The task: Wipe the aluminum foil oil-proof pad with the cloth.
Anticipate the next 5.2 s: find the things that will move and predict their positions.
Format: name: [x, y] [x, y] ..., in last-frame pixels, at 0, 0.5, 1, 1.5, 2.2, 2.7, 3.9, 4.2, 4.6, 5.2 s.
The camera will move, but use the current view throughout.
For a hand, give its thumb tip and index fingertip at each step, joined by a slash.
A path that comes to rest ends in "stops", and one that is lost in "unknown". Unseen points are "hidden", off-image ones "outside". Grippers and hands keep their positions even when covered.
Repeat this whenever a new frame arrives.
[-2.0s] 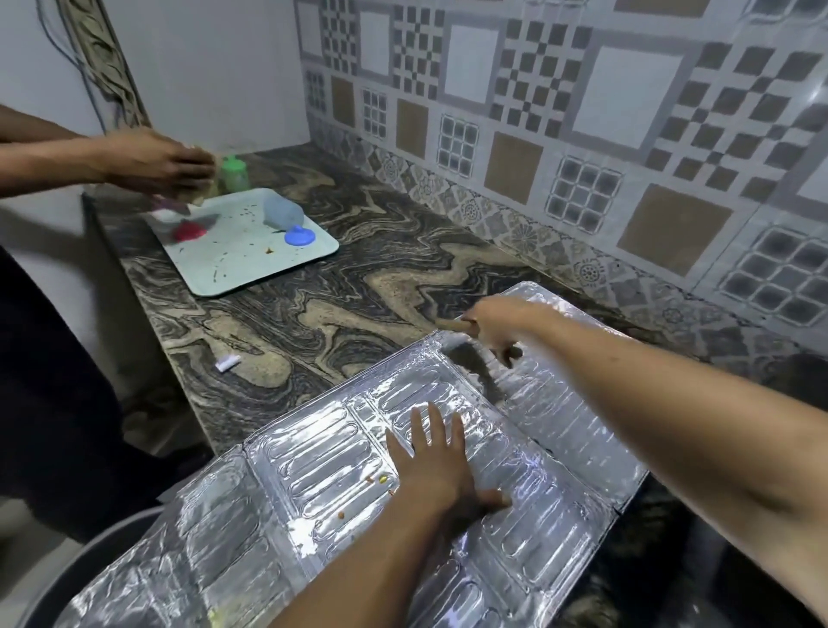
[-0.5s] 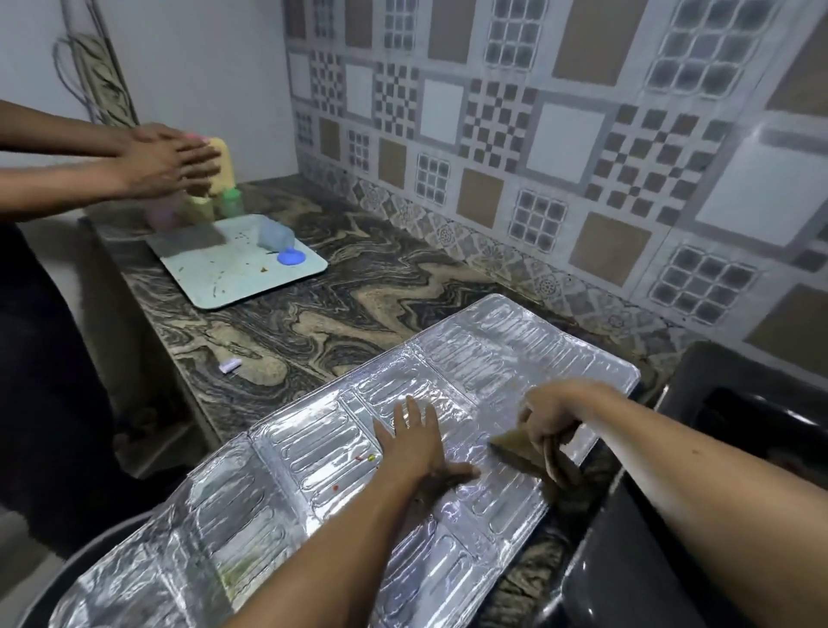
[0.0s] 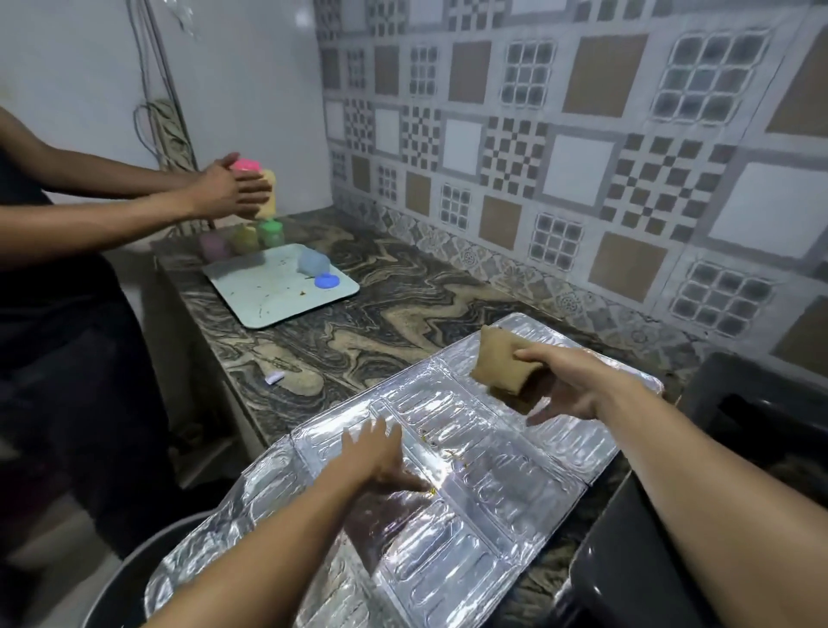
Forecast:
aluminum foil oil-proof pad: [433, 482] [429, 483] [430, 481] [433, 477] [437, 478] [438, 478] [432, 463] [434, 467] [438, 469] [432, 472]
brown cloth: [508, 368] [499, 378] [493, 435] [453, 331] [511, 412] [437, 432] [440, 349] [413, 405] [487, 460] [434, 437]
left hand: [429, 485]/[396, 415] [420, 489]/[384, 428] [421, 493]/[383, 428] [423, 496]/[384, 427] [424, 496]/[383, 430] [425, 497]/[384, 428] [452, 485]/[391, 425] [452, 485]/[390, 426] [443, 472]/[387, 418] [414, 497]/[369, 439]
right hand: [512, 358]/[504, 360] [472, 347]/[482, 360] [506, 438]/[499, 452] [454, 329]/[458, 337] [503, 395]/[506, 398] [443, 418]/[438, 418] [436, 361]/[433, 343] [428, 407]/[403, 399] [497, 446]/[486, 470] [445, 428]/[428, 436]

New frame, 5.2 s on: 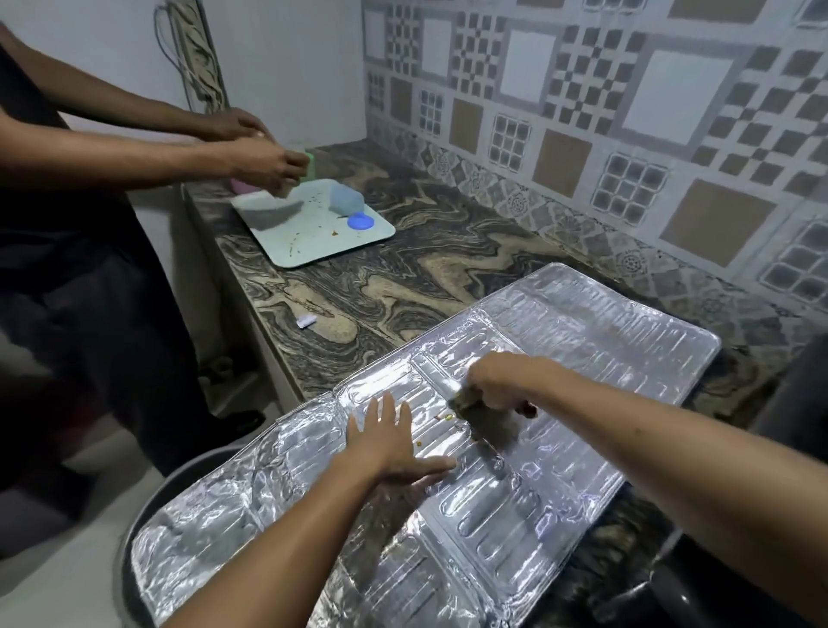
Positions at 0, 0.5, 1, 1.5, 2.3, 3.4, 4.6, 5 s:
aluminum foil oil-proof pad: [472, 436] [474, 438] [481, 437] [485, 438] [479, 448] [476, 465] stops
brown cloth: [476, 400] [492, 354] [564, 456] [466, 372] [545, 476] [469, 405] [467, 410] [474, 416]
left hand: [453, 461]/[405, 395] [455, 470]/[404, 399] [461, 469]/[405, 398] [474, 471]/[418, 399] [419, 484]/[389, 422] [425, 497]/[390, 423] [397, 504]/[376, 440] [399, 506]/[378, 439]
right hand: [489, 392]/[469, 398] [493, 345]/[478, 356] [558, 447]/[540, 466] [478, 379]/[460, 380] [559, 480]/[525, 481] [476, 394]/[458, 412] [477, 402]/[466, 390] [461, 439]/[462, 413]

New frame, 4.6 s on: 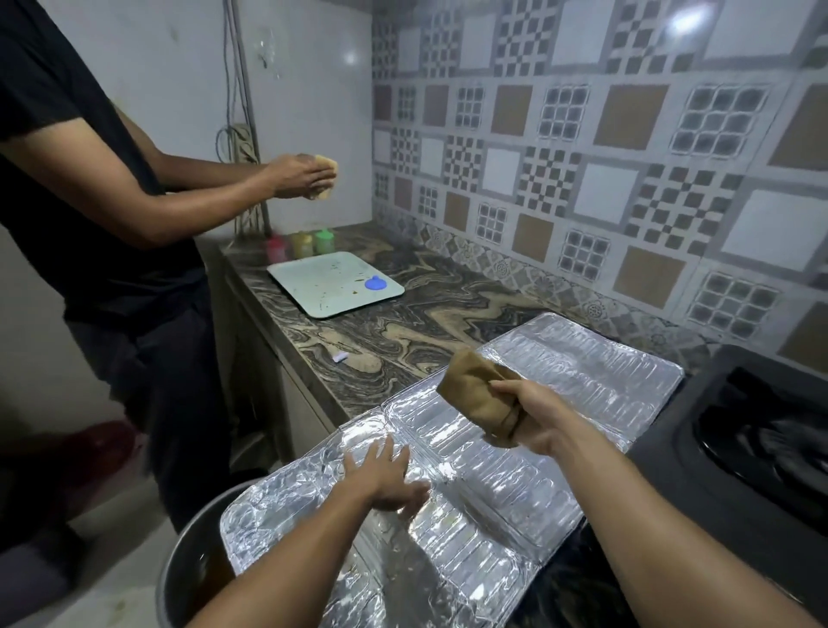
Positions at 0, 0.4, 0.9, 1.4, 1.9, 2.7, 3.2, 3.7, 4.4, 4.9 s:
brown cloth: [480, 394] [485, 399] [447, 386] [485, 447] [460, 479] [412, 464] [421, 430] [460, 527] [457, 532] [456, 508]
left hand: [428, 481]/[406, 439] [430, 482]/[408, 438] [431, 486]/[407, 439] [431, 486]/[407, 439] [415, 475]/[403, 438] [379, 451]/[383, 429] [384, 454]/[385, 432] [386, 455]/[380, 420] [336, 473]/[316, 451] [333, 467]/[319, 459]
right hand: [487, 387]/[478, 380] [477, 414]/[476, 398] [451, 397]/[438, 390] [499, 443]/[488, 442] [471, 490]/[451, 487] [408, 495]/[395, 467] [441, 441]/[414, 426] [495, 542]/[458, 541] [482, 544]/[441, 505] [468, 516]/[448, 511]

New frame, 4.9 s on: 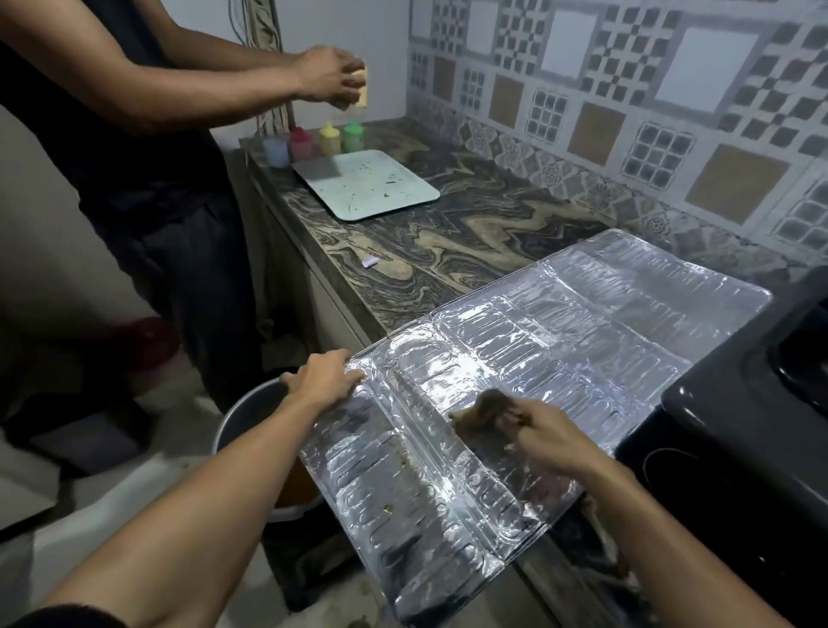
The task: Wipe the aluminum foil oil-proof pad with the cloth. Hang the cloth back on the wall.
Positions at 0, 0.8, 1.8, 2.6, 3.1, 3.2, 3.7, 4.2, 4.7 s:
aluminum foil oil-proof pad: [527, 372] [510, 381] [512, 406] [507, 401] [509, 387] [511, 386] [504, 387] [479, 478] [479, 478]
brown cloth: [486, 414] [507, 428] [392, 462] [446, 451] [457, 363] [462, 341] [578, 446] outside outside
left hand: [364, 368]/[350, 360] [368, 367]/[360, 364] [359, 363]/[370, 368] [422, 399]/[429, 359] [418, 398]/[429, 361] [419, 395]/[429, 361] [433, 393]/[433, 355] outside outside
right hand: [498, 422]/[478, 416] [483, 426]/[471, 428] [408, 487]/[361, 464] [435, 489]/[427, 487] [471, 383]/[432, 364] [456, 374]/[443, 348] [593, 485]/[558, 452] outside outside

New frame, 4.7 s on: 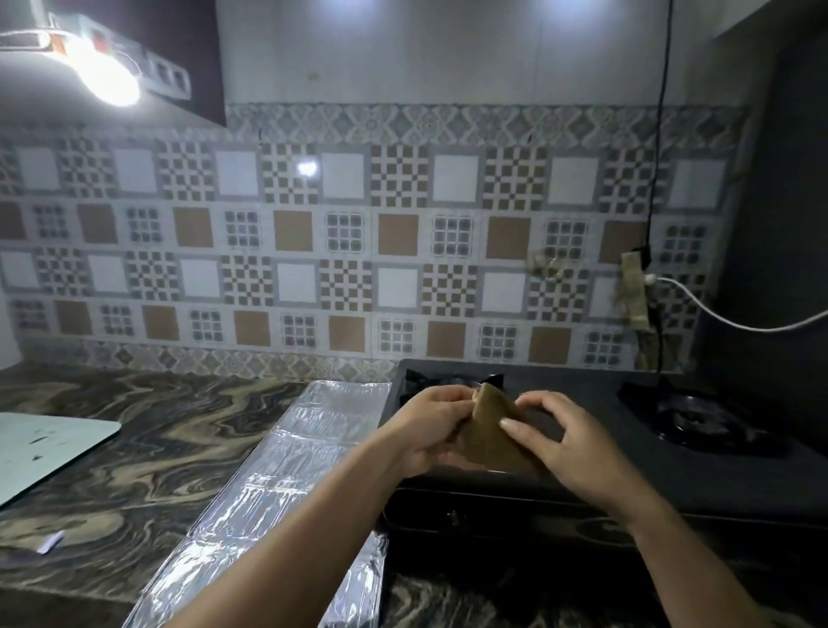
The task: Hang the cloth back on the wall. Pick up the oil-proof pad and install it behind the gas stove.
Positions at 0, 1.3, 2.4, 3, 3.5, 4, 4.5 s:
aluminum foil oil-proof pad: [272, 499] [272, 499] [272, 499] [272, 499] [272, 499] [300, 492] [300, 474]
brown cloth: [494, 433] [551, 349] [544, 315] [542, 298] stops
left hand: [481, 401]/[498, 406] [538, 309]/[532, 317] [537, 303]/[537, 293] [501, 312]/[500, 305] [326, 443]/[320, 451] [144, 589]/[121, 609] [156, 590]/[141, 618]
right hand: [502, 423]/[509, 414] [567, 301]/[567, 300] [549, 289]/[550, 279] [522, 308]/[511, 291] [366, 436]/[341, 414] [296, 443]/[280, 441] [258, 477]/[236, 466]

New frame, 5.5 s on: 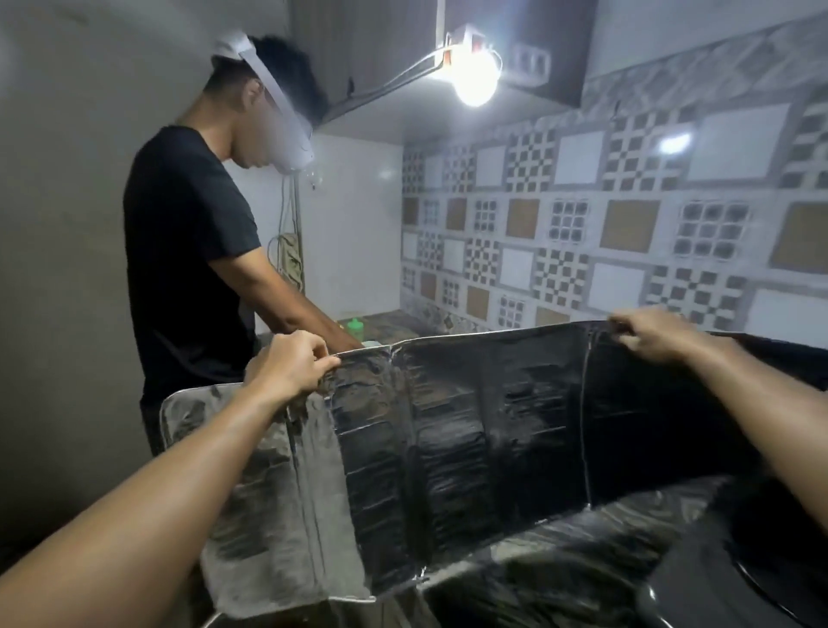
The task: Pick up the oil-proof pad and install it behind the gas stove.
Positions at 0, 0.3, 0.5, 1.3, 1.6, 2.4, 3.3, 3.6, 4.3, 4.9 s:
aluminum foil oil-proof pad: [492, 434] [581, 360] [666, 348] outside outside outside outside outside outside [783, 420]
left hand: [342, 357]/[325, 371] [424, 312]/[418, 316] [518, 298]/[514, 303] [753, 337]/[734, 351] [759, 351]/[737, 361] [754, 396]/[711, 388] [738, 404]/[718, 411] [751, 399]/[724, 414] [820, 360]/[776, 364] outside
right hand: [618, 335]/[612, 335] [800, 279]/[768, 277] outside outside outside outside [768, 342]/[748, 351] [778, 340]/[758, 346] outside outside

